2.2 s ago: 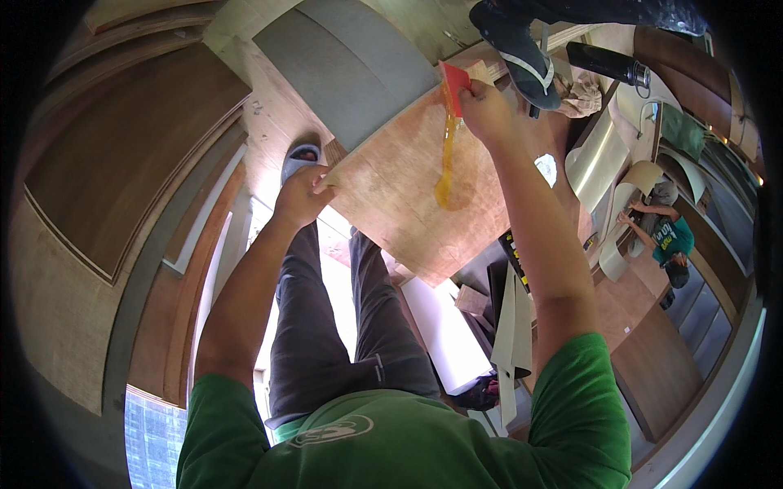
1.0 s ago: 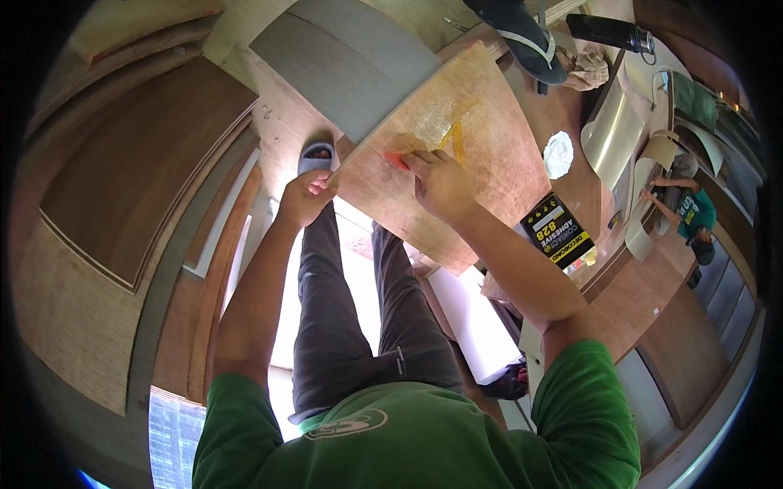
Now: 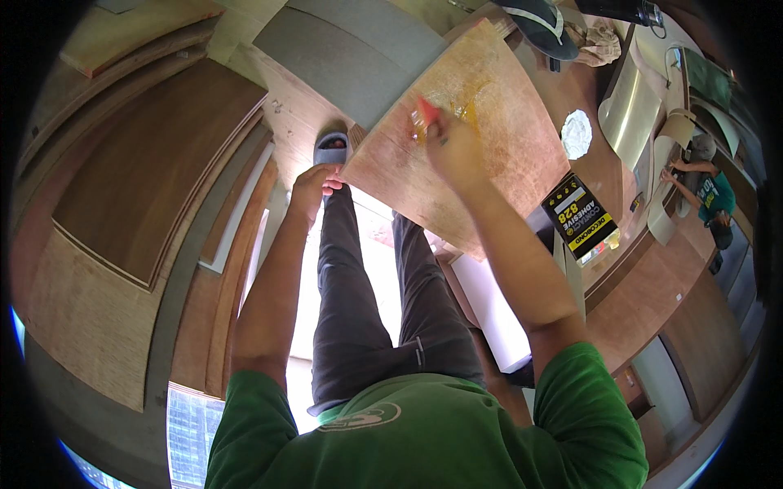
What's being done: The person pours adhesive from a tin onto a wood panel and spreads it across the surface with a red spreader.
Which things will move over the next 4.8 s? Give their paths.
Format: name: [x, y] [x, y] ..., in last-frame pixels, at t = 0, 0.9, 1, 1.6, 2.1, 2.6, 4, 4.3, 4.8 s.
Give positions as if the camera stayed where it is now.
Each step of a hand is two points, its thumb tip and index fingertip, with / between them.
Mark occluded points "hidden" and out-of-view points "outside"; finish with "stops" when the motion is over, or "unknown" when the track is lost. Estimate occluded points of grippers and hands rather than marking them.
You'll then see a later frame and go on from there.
red plastic spreader: [428, 112] [423, 134] [423, 142] [358, 156] [374, 151] [350, 194] [385, 221] [451, 162] [494, 79]
left hand: [328, 168]/[340, 169] [326, 167]/[340, 168] [326, 167]/[340, 169] [306, 162]/[336, 165] [300, 154]/[333, 157] [280, 183]/[303, 182] [304, 148]/[331, 152] [304, 152]/[332, 156] [311, 151]/[337, 156]
right hand: [435, 122]/[434, 116] [428, 146]/[427, 124] [427, 155]/[427, 135] [375, 175]/[374, 156] [382, 175]/[384, 155] [365, 210]/[362, 193] [395, 236]/[387, 217] [468, 184]/[460, 164] [507, 94]/[500, 74]

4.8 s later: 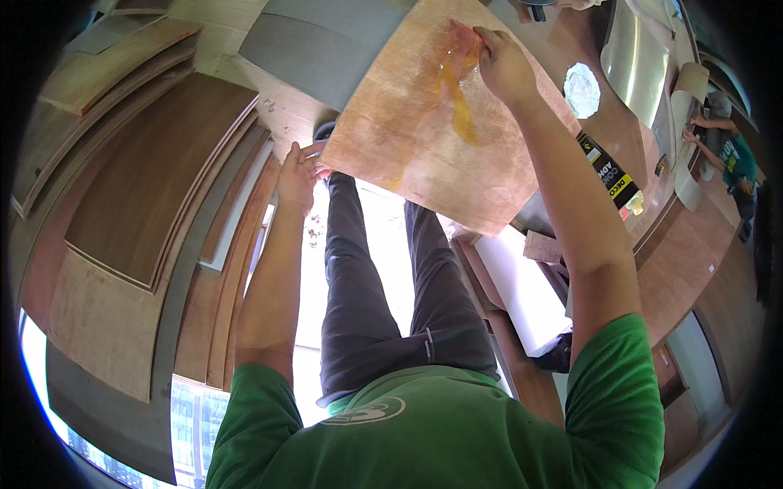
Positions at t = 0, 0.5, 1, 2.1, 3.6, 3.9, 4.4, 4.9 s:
red plastic spreader: [467, 37] [409, 132] [446, 209] [449, 157] [512, 196] [523, 78] [501, 154] [499, 108]
left hand: [293, 143]/[322, 144] [292, 142]/[324, 144] [294, 141]/[323, 144] [293, 139]/[320, 143] [308, 170]/[334, 162] [295, 162]/[318, 154] stops
right hand: [484, 50]/[472, 31] [429, 152]/[413, 134] [457, 222]/[444, 206] [463, 177]/[449, 158] [518, 208]/[519, 190] [531, 94]/[524, 76] [520, 164]/[501, 146] [517, 118]/[506, 103]

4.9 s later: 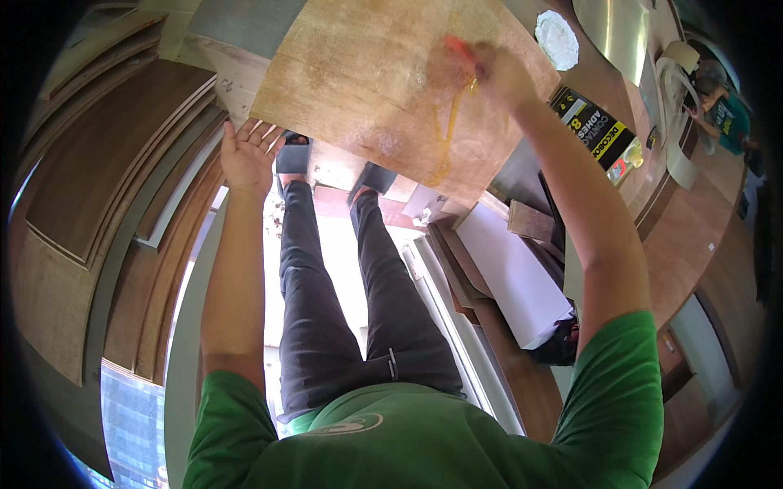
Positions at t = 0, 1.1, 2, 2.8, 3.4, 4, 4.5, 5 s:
red plastic spreader: [461, 51] [456, 30] [460, 223] [496, 164] [451, 192] [304, 146] [309, 109] [307, 101]
left hand: [227, 121]/[261, 116] [230, 125]/[263, 118] [229, 120]/[263, 117] [224, 123]/[260, 116] [224, 105]/[236, 100] [206, 100]/[237, 96] [204, 97]/[244, 97] [186, 127]/[229, 119]
right hand: [483, 60]/[470, 46] [455, 34]/[450, 29] [474, 238]/[461, 217] [504, 183]/[504, 160] [447, 208]/[453, 193] [304, 164]/[309, 150] [302, 137]/[312, 130] [294, 122]/[301, 111]

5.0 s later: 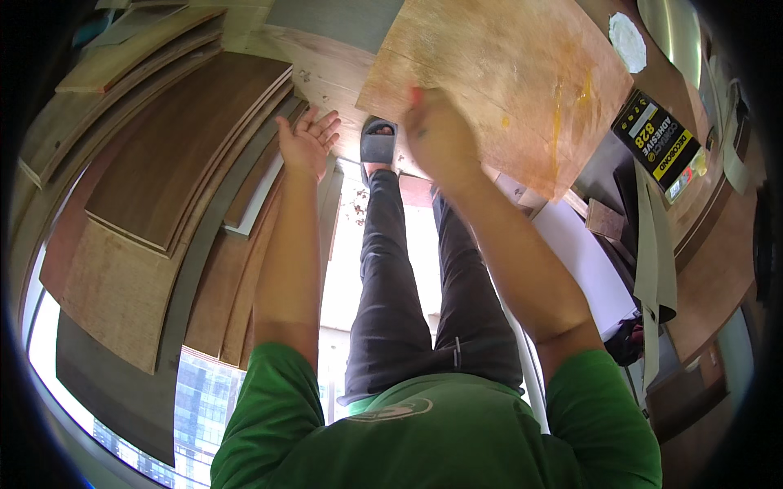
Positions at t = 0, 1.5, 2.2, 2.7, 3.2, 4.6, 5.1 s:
red plastic spreader: [417, 98] [512, 114] [603, 101] [572, 127] [555, 84] [560, 180] [564, 220]
left hand: [276, 116]/[319, 109] [303, 107]/[351, 100] [380, 139]/[397, 136] [454, 177]/[458, 158] [454, 171]/[457, 153] [463, 185]/[464, 168] [459, 183]/[460, 166]
right hand: [408, 117]/[410, 107] [524, 135]/[518, 116] [607, 107]/[601, 90] [585, 138]/[574, 122] [575, 100]/[562, 81] [564, 205]/[558, 184] [565, 239]/[562, 222]

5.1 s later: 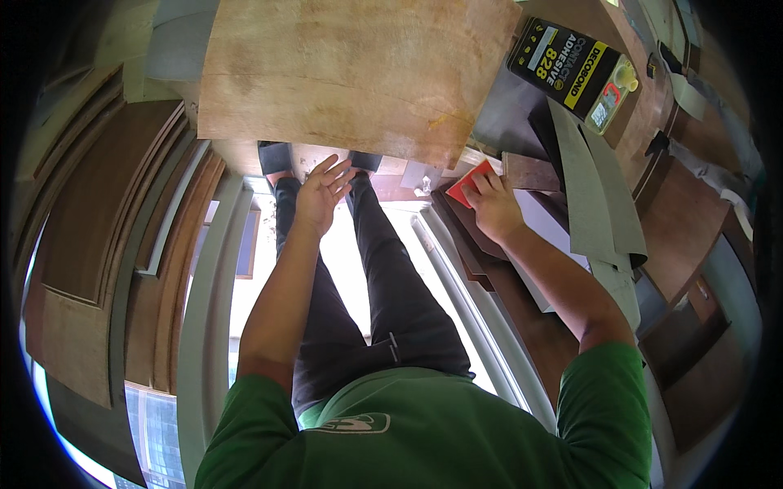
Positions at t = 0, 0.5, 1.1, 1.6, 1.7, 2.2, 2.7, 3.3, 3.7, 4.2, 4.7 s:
red plastic spreader: [471, 183] [482, 94] [516, 79] outside outside [498, 17] [483, 52] [332, 141] [341, 208] [388, 150] [404, 193]
plywood panel: [355, 64] [355, 64] [355, 64] [345, 48] [341, 47] [328, 55] [319, 63] [341, 69] [347, 66] [344, 69] [340, 69]
left hand: [330, 175]/[336, 156] [303, 185]/[312, 168] [300, 180]/[308, 160] [305, 165]/[318, 143] [295, 165]/[314, 142] [249, 164]/[271, 142] [191, 125]/[209, 115] [260, 164]/[289, 154] stops
right hand: [477, 204]/[469, 186] [485, 111]/[483, 86] [522, 82]/[521, 72] outside outside [510, 1]/[495, 0] [502, 42]/[489, 36] [348, 160]/[326, 139] [347, 229]/[332, 207] [401, 175]/[376, 151] [417, 215]/[397, 191]

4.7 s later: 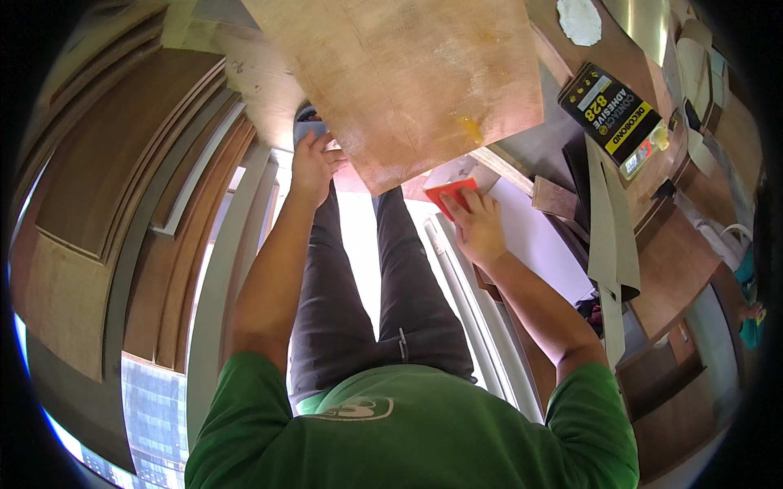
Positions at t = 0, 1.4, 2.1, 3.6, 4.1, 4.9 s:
red plastic spreader: [451, 197] [462, 171] [503, 76] [527, 111] [521, 80] [546, 134]
right hand: [458, 220]/[447, 194] [471, 167]/[466, 162] [510, 69]/[503, 64] [536, 134]/[521, 108] [540, 106]/[515, 86] [556, 151]/[547, 127]

